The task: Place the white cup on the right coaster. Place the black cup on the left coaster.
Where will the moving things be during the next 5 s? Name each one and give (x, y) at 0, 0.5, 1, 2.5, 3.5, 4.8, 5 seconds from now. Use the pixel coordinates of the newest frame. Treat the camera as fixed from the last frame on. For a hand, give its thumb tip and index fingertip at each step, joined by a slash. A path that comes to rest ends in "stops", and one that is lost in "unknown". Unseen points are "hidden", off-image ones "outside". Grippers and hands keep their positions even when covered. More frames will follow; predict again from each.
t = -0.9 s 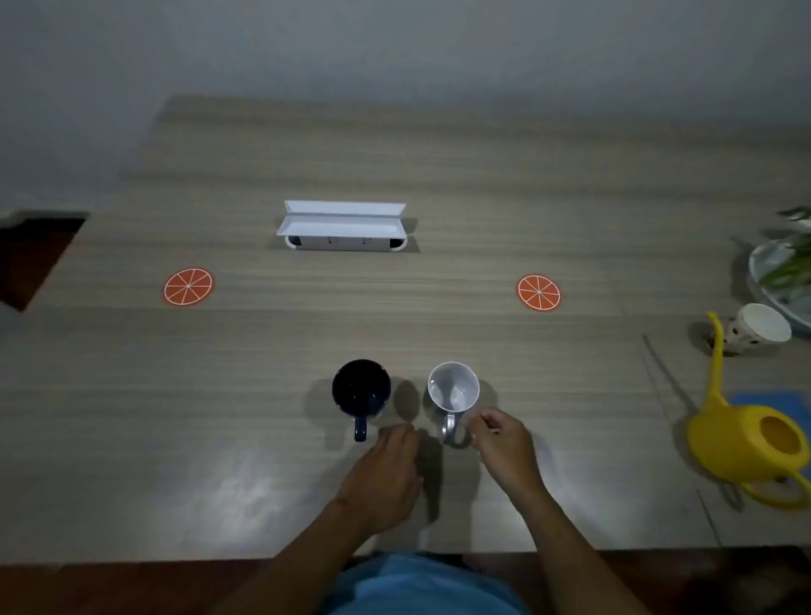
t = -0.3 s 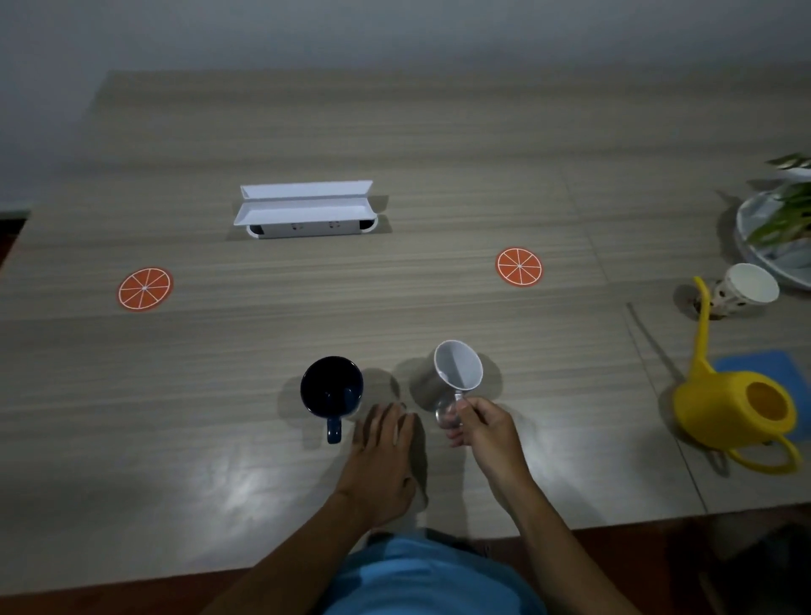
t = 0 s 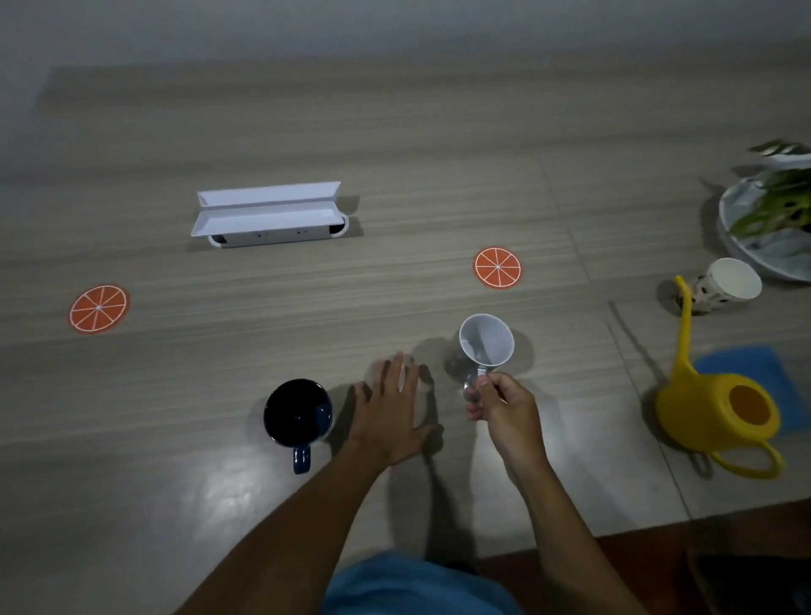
white cup: (482, 347) (503, 281) (512, 245) (510, 251) stops
black cup: (299, 415) (299, 415) (299, 415) (299, 415) (299, 415) (115, 359) (75, 326)
left hand: (437, 426)/(414, 360) (463, 394)/(433, 313) (462, 393)/(432, 313) (461, 390)/(430, 333) (287, 476)/(268, 496) (98, 390)/(110, 405) (60, 357)/(71, 370)
right hand: (480, 381)/(468, 391) (503, 310)/(492, 316) (514, 268)/(504, 277) (507, 365)/(502, 360) (354, 472)/(376, 412) (189, 447)/(229, 376) (170, 451)/(214, 376)

